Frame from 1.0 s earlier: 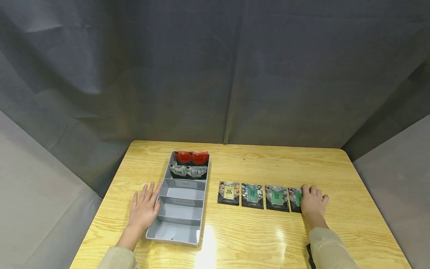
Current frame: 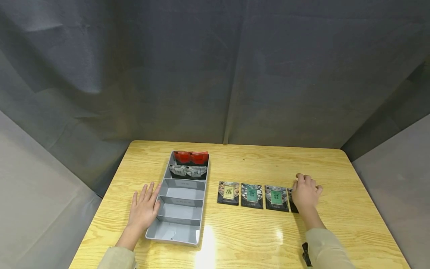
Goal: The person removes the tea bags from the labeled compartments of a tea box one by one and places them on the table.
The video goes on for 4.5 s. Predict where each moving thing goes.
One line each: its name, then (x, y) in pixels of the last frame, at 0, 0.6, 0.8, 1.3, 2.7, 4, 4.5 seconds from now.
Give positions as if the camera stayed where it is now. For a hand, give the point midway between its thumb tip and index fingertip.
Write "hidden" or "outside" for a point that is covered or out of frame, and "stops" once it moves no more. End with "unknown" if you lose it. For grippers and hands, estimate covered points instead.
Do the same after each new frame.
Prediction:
white and black tea bag: (196, 173) (196, 173) (196, 173) (196, 173) (194, 172) (195, 169) (204, 167)
right hand: (300, 177) (268, 167) (254, 165) (225, 163) (205, 171) (209, 163) (220, 160)

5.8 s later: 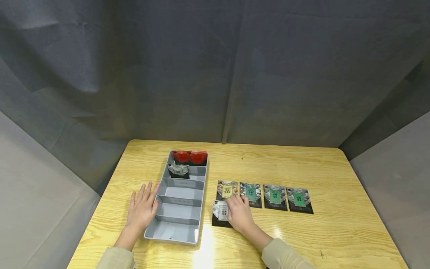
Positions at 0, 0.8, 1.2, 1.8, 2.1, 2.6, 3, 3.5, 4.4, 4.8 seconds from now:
right hand: (233, 201) (234, 206) (234, 204) (235, 203) (234, 196) (221, 174) (205, 168) (192, 166) (189, 170) (191, 174)

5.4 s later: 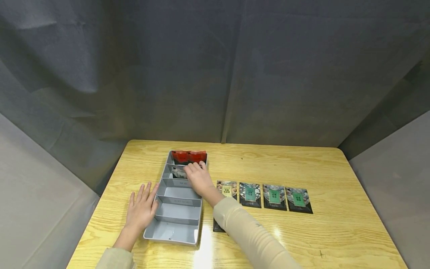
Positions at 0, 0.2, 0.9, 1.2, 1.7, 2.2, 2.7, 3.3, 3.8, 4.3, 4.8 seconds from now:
white and black tea bag: (180, 173) (182, 172) (195, 173) (206, 180) (228, 196) (245, 212) (251, 221) (250, 222) (250, 222) (250, 222) (247, 224)
right hand: (193, 170) (195, 167) (210, 166) (221, 172) (243, 186) (255, 199) (260, 205) (258, 207) (259, 207) (258, 206) (252, 189)

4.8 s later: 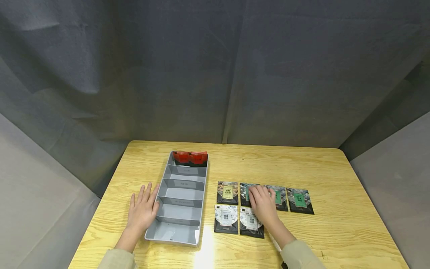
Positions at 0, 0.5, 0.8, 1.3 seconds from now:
right hand: (253, 189) (233, 167) (221, 161) unknown

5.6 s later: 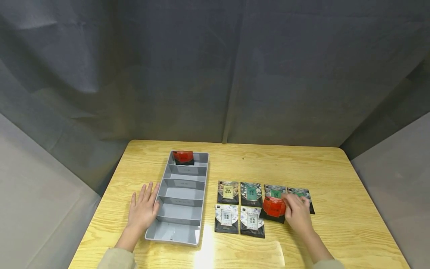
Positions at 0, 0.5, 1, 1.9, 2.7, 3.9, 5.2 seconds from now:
red and black tea bag: (273, 209) (282, 225) (279, 228) (277, 227) (281, 223) stops
right hand: (288, 198) (291, 209) (289, 211) (288, 212) (288, 209) (223, 163) unknown

